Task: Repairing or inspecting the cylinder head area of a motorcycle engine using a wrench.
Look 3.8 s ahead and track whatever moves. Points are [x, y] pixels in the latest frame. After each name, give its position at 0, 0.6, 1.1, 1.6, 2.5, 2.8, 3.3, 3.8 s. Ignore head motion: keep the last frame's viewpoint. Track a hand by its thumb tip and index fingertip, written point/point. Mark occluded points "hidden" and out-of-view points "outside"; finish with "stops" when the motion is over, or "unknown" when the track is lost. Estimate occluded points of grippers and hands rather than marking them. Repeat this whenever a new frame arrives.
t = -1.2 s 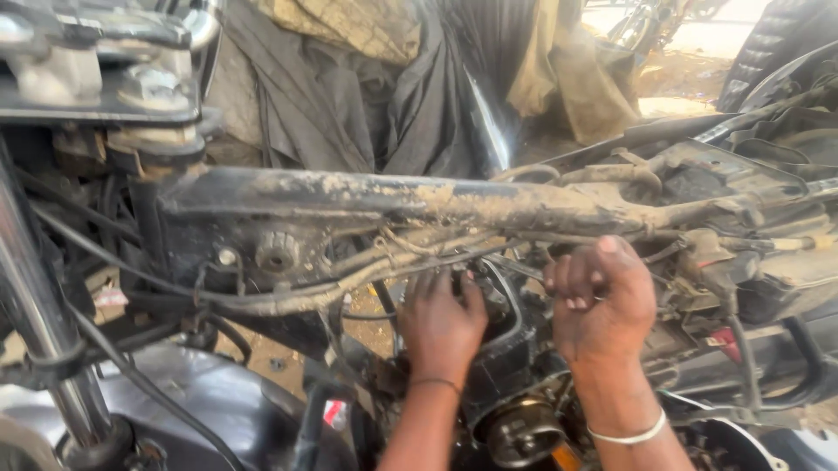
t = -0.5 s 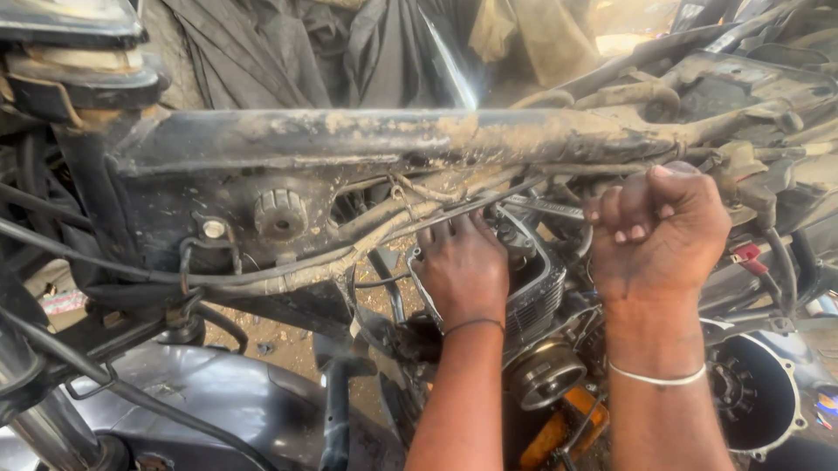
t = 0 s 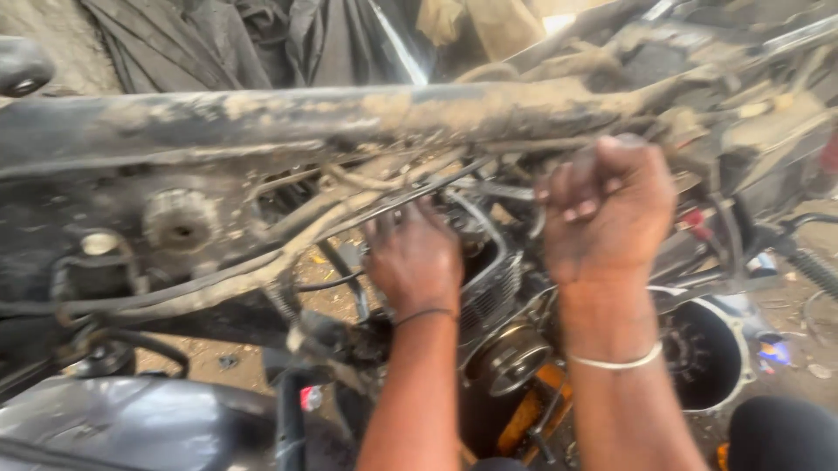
long silver ring wrench: [524, 194] [568, 186] [600, 173] [562, 159] [551, 167] [571, 172] [505, 211] [480, 223]
left hand: [425, 203]/[409, 210] [458, 223]/[449, 190] [477, 228]/[480, 199] [507, 239]/[445, 195] [502, 250]/[440, 202] [461, 275]/[394, 243] [430, 277]/[395, 246] [422, 285]/[384, 251]
right hand: [612, 143]/[621, 188] [664, 116]/[661, 156] [716, 73]/[725, 129] [675, 59]/[677, 108] [658, 78]/[666, 126] [696, 74]/[691, 123] [599, 114]/[604, 158] [592, 131]/[602, 181]

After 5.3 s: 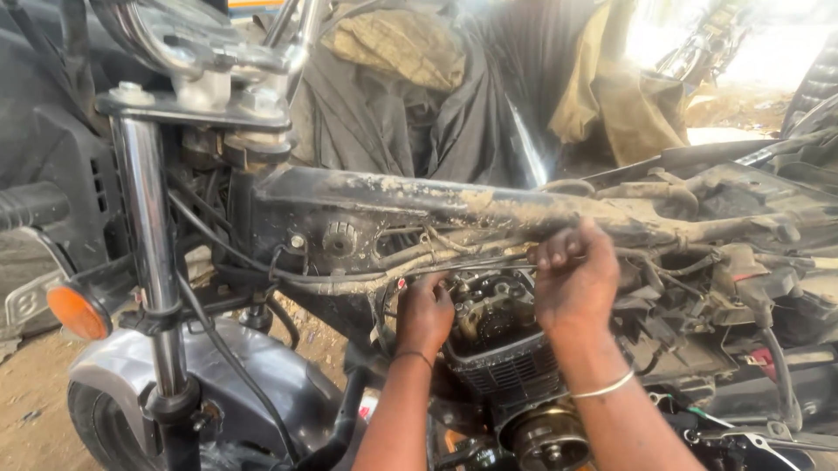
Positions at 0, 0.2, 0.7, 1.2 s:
long silver ring wrench: [505, 267] [513, 267] [501, 286] [505, 285]
right hand: [588, 220]/[587, 252] [595, 220]/[578, 252] [567, 269]/[550, 289] [578, 244]/[574, 271]

